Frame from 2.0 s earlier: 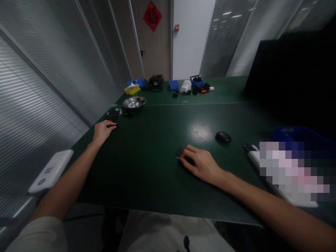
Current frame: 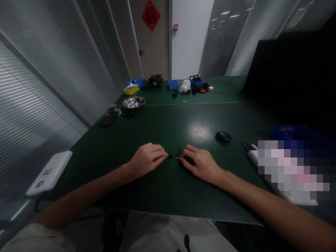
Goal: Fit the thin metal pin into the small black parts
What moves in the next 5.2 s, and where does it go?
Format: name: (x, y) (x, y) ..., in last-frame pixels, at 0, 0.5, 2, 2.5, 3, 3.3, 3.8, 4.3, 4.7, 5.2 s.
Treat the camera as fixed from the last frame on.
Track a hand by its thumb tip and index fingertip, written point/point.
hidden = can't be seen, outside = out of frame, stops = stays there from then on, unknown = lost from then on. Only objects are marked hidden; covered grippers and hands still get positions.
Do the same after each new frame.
small black part: (170, 156) (172, 155) (175, 156) (175, 157) (176, 157) (176, 157) (176, 158) (173, 153) (176, 155) (160, 136)
left hand: (164, 156)/(168, 155) (168, 161)/(172, 161) (173, 158)/(178, 155) (174, 158)/(177, 155) (175, 158)/(177, 156) (175, 159)/(177, 156) (175, 159)/(178, 156) (172, 151)/(176, 151) (172, 158)/(179, 154) (157, 140)/(161, 134)

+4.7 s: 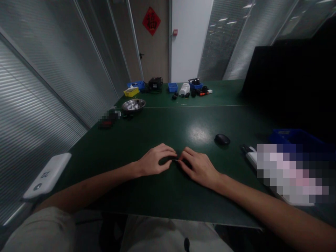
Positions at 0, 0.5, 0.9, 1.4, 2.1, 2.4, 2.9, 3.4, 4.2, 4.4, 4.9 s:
small black part: (175, 157) (160, 139) hidden hidden hidden hidden hidden hidden hidden hidden hidden
left hand: (171, 160)/(178, 157) (156, 142)/(161, 136) (122, 123)/(124, 121) (120, 122)/(121, 120) (118, 122)/(120, 120) (117, 122)/(119, 119) (117, 122)/(119, 118) (118, 123)/(121, 121) (119, 124)/(121, 123) stops

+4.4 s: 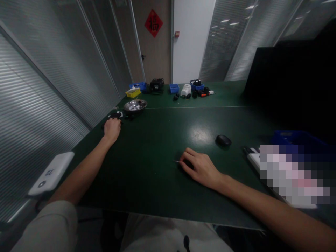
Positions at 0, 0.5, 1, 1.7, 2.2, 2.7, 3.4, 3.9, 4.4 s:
left hand: (121, 124)/(122, 123) (120, 123)/(121, 123) (120, 123)/(120, 123) (172, 161)/(172, 159) (174, 162)/(175, 160) (175, 163)/(177, 160) (176, 163)/(177, 161) (176, 164)/(178, 162) (174, 160)/(178, 159)

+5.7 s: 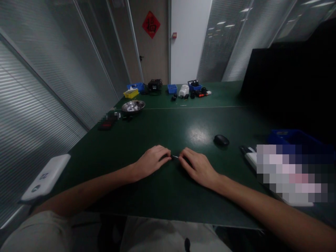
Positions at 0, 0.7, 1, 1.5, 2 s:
small black part: (172, 157) (124, 125) hidden hidden hidden
left hand: (170, 160)/(172, 157) (126, 127)/(126, 124) (116, 125)/(117, 123) stops

